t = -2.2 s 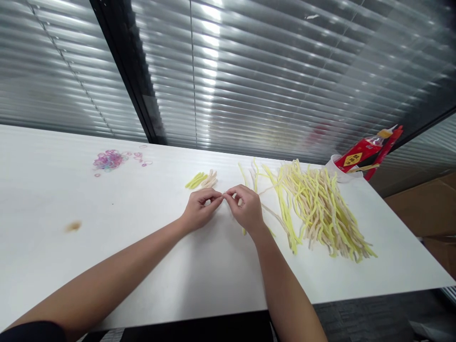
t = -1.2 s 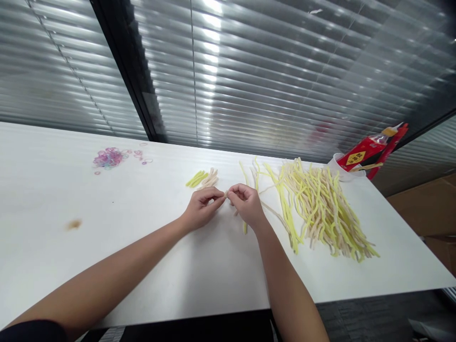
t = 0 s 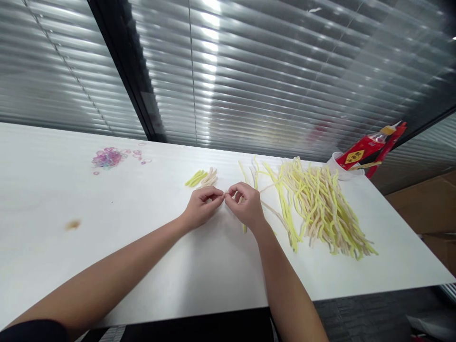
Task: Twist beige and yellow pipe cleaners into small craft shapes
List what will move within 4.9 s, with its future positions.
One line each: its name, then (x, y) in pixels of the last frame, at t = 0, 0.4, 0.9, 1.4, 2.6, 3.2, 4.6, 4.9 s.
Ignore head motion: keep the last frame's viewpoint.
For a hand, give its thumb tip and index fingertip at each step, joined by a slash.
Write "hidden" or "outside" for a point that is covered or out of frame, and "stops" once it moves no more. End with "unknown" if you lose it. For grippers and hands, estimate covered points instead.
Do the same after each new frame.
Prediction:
short folded beige pipe cleaner: (212, 180) (212, 180) (212, 180) (212, 180) hidden (218, 187) (225, 187) (226, 187)
left hand: (224, 197)/(225, 200) (225, 196)/(225, 200) (224, 196)/(224, 200) (225, 200)/(226, 204) (218, 192)/(218, 182) (215, 193)/(216, 190) (220, 192)/(223, 189) (222, 193)/(225, 201)
right hand: (228, 196)/(229, 197) (229, 195)/(228, 197) (230, 194)/(227, 194) (232, 197)/(230, 198) (240, 186)/(242, 174) (248, 182)/(247, 178) (229, 187)/(229, 185) (231, 185)/(230, 185)

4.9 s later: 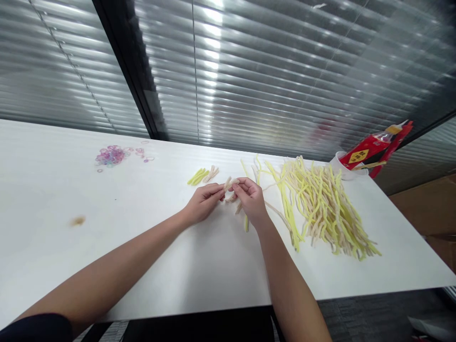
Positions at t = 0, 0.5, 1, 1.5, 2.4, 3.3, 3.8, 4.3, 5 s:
short folded beige pipe cleaner: (212, 174) (212, 174) (212, 174) (212, 174) (212, 174) (212, 174) (216, 172) (229, 188) (230, 188)
left hand: (224, 192)/(227, 199) (228, 197)/(228, 195) (228, 198)/(232, 202) (230, 195)/(227, 202) (231, 199)/(233, 203) (216, 184)/(221, 184) (211, 184)/(217, 181) (223, 195)/(230, 193) (224, 192)/(229, 192)
right hand: (233, 183)/(232, 184) (226, 190)/(228, 177) (228, 188)/(228, 191) (229, 187)/(229, 188) (238, 180)/(235, 185) (235, 180)/(234, 183) stops

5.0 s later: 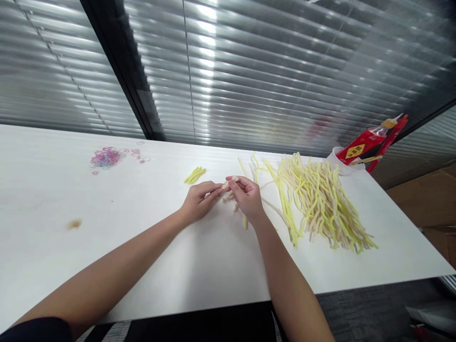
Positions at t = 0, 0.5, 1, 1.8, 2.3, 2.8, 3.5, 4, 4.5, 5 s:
short folded beige pipe cleaner: (225, 186) (224, 190) (225, 188) (225, 190) (226, 188) (225, 190) (224, 194) (221, 195) stops
left hand: (222, 191)/(227, 191) (222, 194)/(225, 198) (225, 194)/(224, 206) (226, 194)/(227, 203) (227, 195)/(229, 202) (224, 194)/(225, 204) (222, 196)/(226, 204) (221, 196)/(222, 201) stops
right hand: (230, 180)/(226, 180) (228, 184)/(226, 189) (228, 188)/(226, 192) (228, 185)/(225, 191) (229, 180)/(228, 189) (228, 185)/(223, 185) (229, 188)/(235, 196) (225, 187)/(227, 191) (226, 185)/(223, 187) (226, 189)/(227, 187)

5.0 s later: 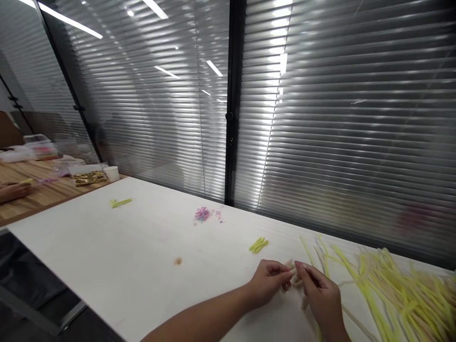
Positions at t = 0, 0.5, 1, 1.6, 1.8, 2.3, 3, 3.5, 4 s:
left hand: (294, 274)/(294, 280) (289, 274)/(290, 286) (290, 273)/(290, 285) (289, 266)/(291, 279) (289, 267)/(291, 283) (292, 270)/(290, 284) (294, 280)/(288, 285) (280, 277)/(285, 277) (280, 273)/(281, 279)
right hand: (297, 265)/(296, 265) (300, 267)/(296, 267) (299, 267)/(306, 283) (302, 261)/(293, 258) (303, 262)/(295, 261) (300, 261)/(297, 262) (295, 261)/(292, 264) (294, 263)/(290, 264) (291, 263)/(289, 260)

